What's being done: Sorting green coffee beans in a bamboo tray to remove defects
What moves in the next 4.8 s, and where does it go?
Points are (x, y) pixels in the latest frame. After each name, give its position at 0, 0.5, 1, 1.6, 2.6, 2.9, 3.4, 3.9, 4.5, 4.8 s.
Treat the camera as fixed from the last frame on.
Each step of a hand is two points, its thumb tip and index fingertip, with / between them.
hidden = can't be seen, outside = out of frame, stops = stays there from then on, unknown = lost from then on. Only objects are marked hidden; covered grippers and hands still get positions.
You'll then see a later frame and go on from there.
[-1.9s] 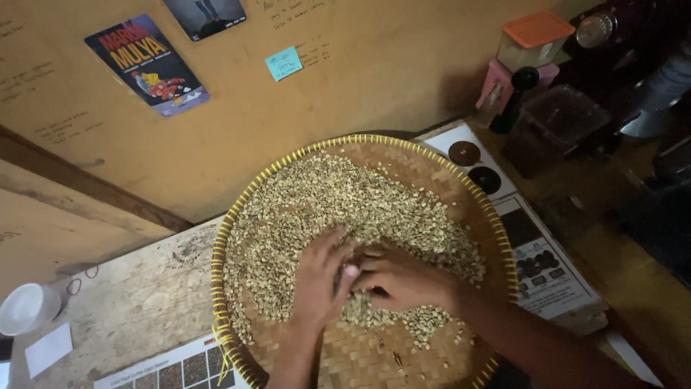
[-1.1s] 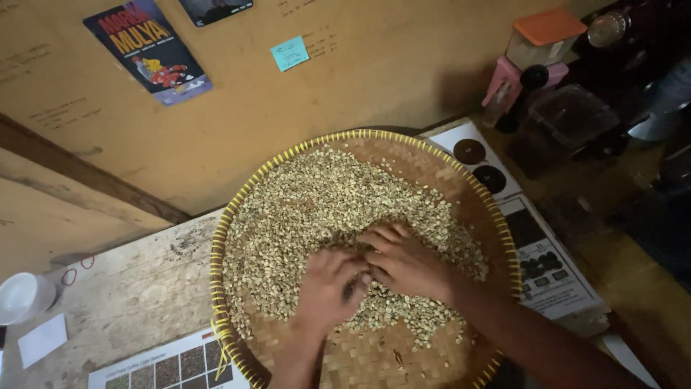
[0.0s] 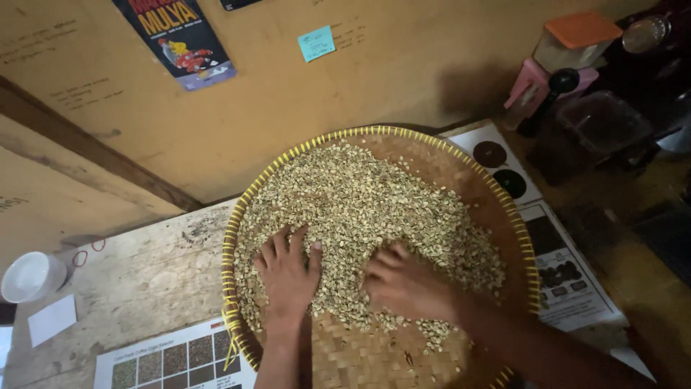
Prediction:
left hand: (318, 245)/(307, 227) (402, 293)/(403, 276) (319, 243)/(310, 228) (346, 253)/(356, 243) (239, 252)/(254, 236) (227, 254)/(242, 237) (218, 257)/(235, 240) (266, 239)/(270, 228) (347, 262)/(348, 244) (368, 262)/(369, 242)
right hand: (375, 296)/(362, 291) (389, 247)/(379, 232) (390, 255)/(388, 250) (377, 262)/(374, 258) (287, 253)/(283, 222) (299, 293)/(290, 304) (269, 303)/(280, 289) (344, 247)/(337, 222) (383, 219)/(379, 205) (383, 221)/(379, 207)

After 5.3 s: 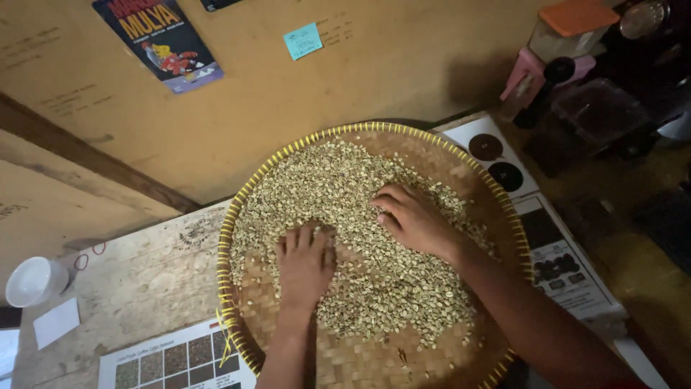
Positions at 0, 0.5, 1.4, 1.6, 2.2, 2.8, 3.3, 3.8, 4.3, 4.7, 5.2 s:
left hand: (332, 251)/(332, 235) (367, 260)/(366, 241) (318, 242)/(318, 232) (316, 242)/(317, 233) (314, 241)/(315, 232) (363, 253)/(360, 228) (316, 249)/(319, 234) (379, 279)/(384, 254) (347, 252)/(341, 238) (335, 247)/(332, 234) (334, 244)/(332, 232)
right hand: (379, 218)/(374, 207) (379, 218)/(374, 207) (370, 224)/(368, 202) (362, 237)/(363, 213) (362, 207)/(369, 177) (382, 237)/(369, 245) (390, 271)/(379, 263) (415, 228)/(406, 224) (397, 222)/(392, 220) (380, 209)/(377, 206) (376, 206)/(373, 206)

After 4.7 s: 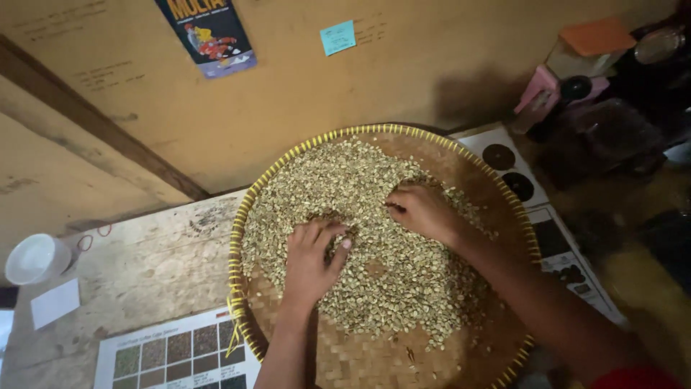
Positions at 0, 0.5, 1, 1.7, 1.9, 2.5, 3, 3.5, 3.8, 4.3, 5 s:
left hand: (349, 242)/(347, 230) (348, 240)/(346, 228) (346, 240)/(344, 228) (345, 240)/(344, 228) (345, 241)/(344, 228) (344, 240)/(343, 226) (341, 245)/(340, 229) (333, 241)/(335, 227) (328, 237)/(329, 227) (313, 231)/(317, 221) (304, 231)/(307, 220)
right hand: (392, 209)/(390, 206) (388, 206)/(385, 206) (400, 212)/(393, 205) (399, 213)/(394, 205) (396, 210)/(394, 205) (403, 200)/(402, 195) (631, 193)/(633, 190) (455, 297)/(443, 273) (407, 293)/(383, 272) (347, 330)/(320, 309) (338, 316)/(321, 297)

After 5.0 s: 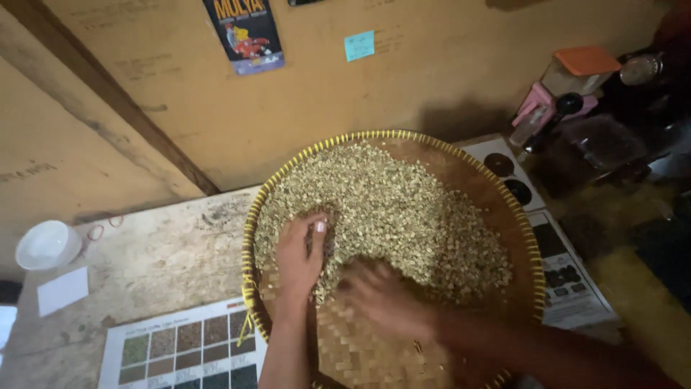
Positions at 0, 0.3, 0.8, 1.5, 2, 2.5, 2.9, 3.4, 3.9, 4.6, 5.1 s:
pile of green coffee beans: (378, 221) (385, 222) (385, 221) (389, 217) (388, 211) stops
left hand: (320, 227)/(323, 218) (297, 224)/(302, 213) (280, 226)/(290, 213) (275, 227)/(285, 214) (287, 225)/(295, 214) (289, 224)/(298, 212) stops
right hand: (350, 311)/(335, 292) (309, 332)/(305, 309) (302, 309)/(300, 300) (320, 243)/(324, 219) (375, 290)/(348, 283) (351, 289)/(347, 281) (384, 243)/(379, 249) (375, 281)/(368, 276) (386, 251)/(382, 258) (387, 281)/(382, 281) (384, 289)/(387, 289)

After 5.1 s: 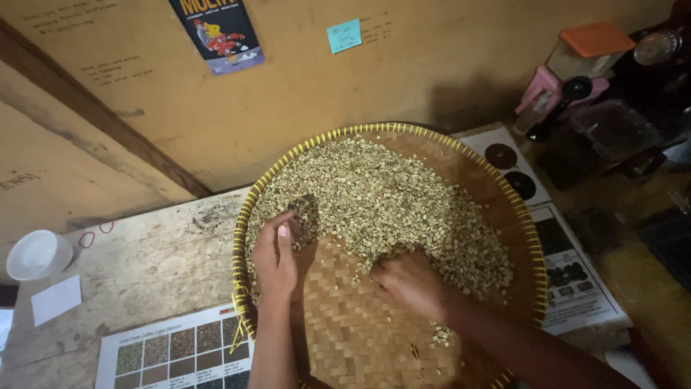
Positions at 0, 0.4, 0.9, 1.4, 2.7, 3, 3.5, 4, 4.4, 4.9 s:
pile of green coffee beans: (380, 209) (380, 209) (380, 209) (380, 209) (368, 224) (365, 225) (367, 228) stops
left hand: (282, 228)/(291, 214) (282, 229)/(294, 214) (282, 228)/(293, 215) (283, 229)/(291, 218) (358, 245)/(359, 234) (392, 271)/(394, 247) (414, 290)/(417, 269) (362, 255)/(363, 246) (334, 234)/(325, 216) (337, 237)/(331, 220)
right hand: (381, 289)/(383, 288) (389, 281)/(374, 272) (408, 241)/(416, 253) (670, 184)/(664, 187) (395, 268)/(383, 260) (410, 284)/(398, 263) (426, 249)/(420, 240) (431, 241)/(436, 217) (414, 270)/(406, 259) (383, 317)/(372, 315)

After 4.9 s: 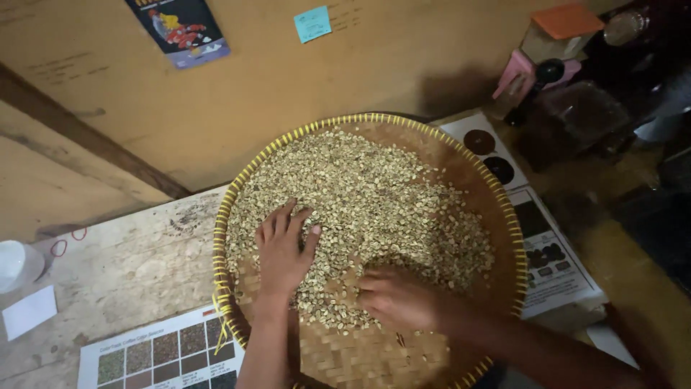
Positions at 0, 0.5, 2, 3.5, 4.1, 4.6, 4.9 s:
pile of green coffee beans: (352, 218) (352, 216) (352, 216) (350, 222) (345, 229) (338, 236) (338, 237)
left hand: (318, 229)/(312, 212) (315, 225)/(309, 206) (315, 227)/(309, 208) (315, 228)/(312, 208) (306, 221)/(296, 202) (302, 219)/(296, 204) (308, 222)/(299, 205)
right hand: (369, 306)/(358, 305) (372, 307)/(343, 297) (372, 304)/(345, 302) (384, 252)/(382, 216) (358, 182)/(363, 153) (386, 228)/(378, 211) (404, 228)/(407, 194)

